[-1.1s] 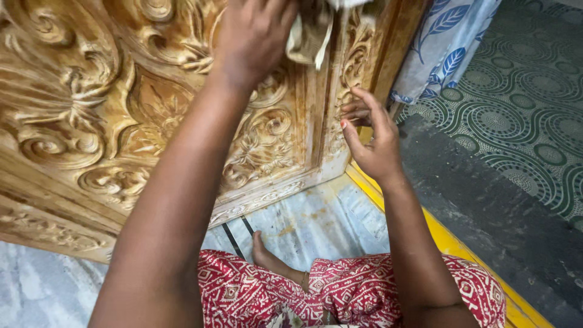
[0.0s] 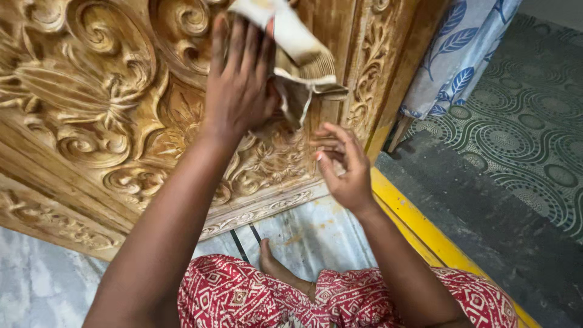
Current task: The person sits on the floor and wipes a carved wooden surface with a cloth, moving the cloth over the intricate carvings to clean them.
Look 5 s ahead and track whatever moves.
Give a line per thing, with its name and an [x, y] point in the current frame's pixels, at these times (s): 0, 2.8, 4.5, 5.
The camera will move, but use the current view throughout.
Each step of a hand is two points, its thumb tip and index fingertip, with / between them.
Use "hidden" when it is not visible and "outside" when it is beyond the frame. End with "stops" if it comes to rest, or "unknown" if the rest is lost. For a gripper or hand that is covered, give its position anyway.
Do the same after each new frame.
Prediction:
cream patterned cleaning cloth: [290, 62] hidden [244, 31] [264, 77]

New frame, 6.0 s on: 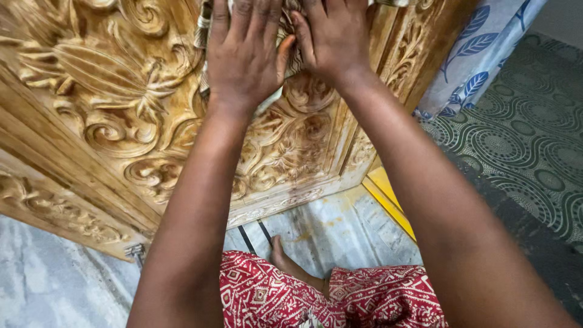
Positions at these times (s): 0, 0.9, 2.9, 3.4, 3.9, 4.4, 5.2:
cream patterned cleaning cloth: [288, 32] [306, 89] [298, 31] [314, 40] [302, 95] [312, 62] [308, 51]
left hand: [283, 41]/outside [293, 125]/[299, 101] [279, 19]/outside [293, 73]/[307, 45] [298, 137]/[308, 112] [281, 79]/[282, 55] unknown
right hand: [303, 15]/outside [321, 114]/[312, 90] [314, 12]/outside [331, 75]/[324, 58] [318, 137]/[320, 119] [338, 64]/[350, 45] unknown

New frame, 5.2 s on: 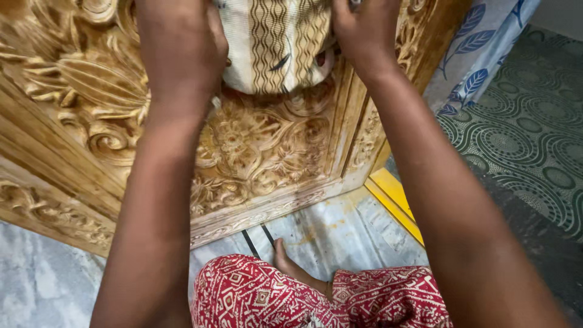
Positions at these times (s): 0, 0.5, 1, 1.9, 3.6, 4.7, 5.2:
cream patterned cleaning cloth: [300, 53] [296, 45] [291, 57] [308, 110] [295, 43] [327, 116] [332, 70]

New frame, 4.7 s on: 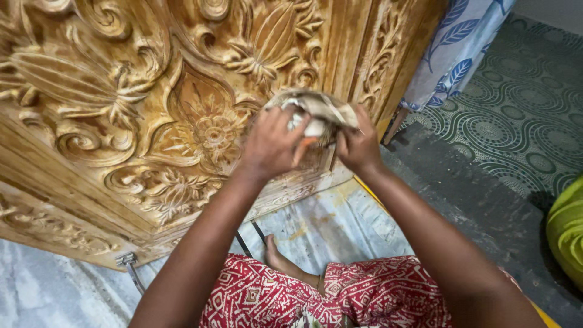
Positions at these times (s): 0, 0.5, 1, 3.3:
cream patterned cleaning cloth: [312, 114] [314, 68] [317, 16] [341, 7]

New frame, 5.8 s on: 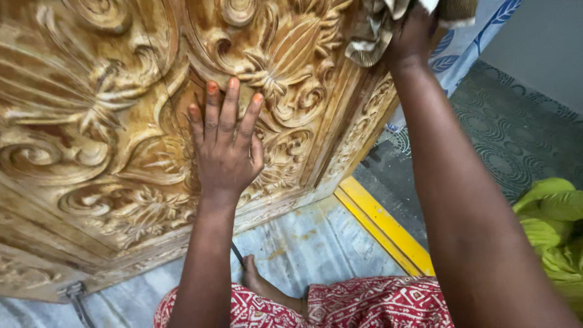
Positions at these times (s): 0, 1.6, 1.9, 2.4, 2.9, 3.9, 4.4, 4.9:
cream patterned cleaning cloth: hidden hidden [332, 84] [266, 45] [336, 27] [262, 4] [280, 11] [276, 32]
left hand: [249, 133]/[258, 96] [246, 134]/[255, 98] [244, 134]/[247, 98] [264, 145]/[239, 114] [257, 142]/[235, 111] [302, 47]/outside [265, 8]/outside [283, 51]/[297, 11]

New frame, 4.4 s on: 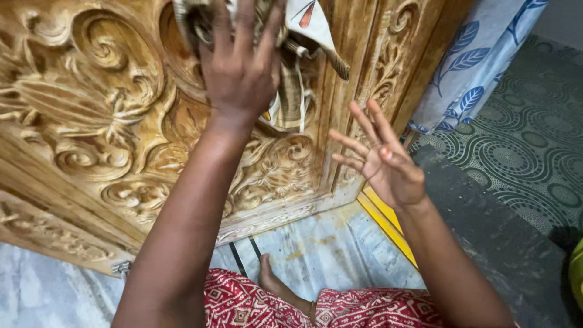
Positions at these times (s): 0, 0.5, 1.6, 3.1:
cream patterned cleaning cloth: [269, 46] [271, 61] [153, 66] [294, 43]
left hand: [259, 45]/[278, 9] [279, 76]/[287, 42] [183, 71]/[118, 41] [286, 65]/[306, 47]
right hand: [383, 154]/[371, 98] [402, 157]/[392, 104] [394, 142]/[424, 92] [385, 151]/[401, 106]

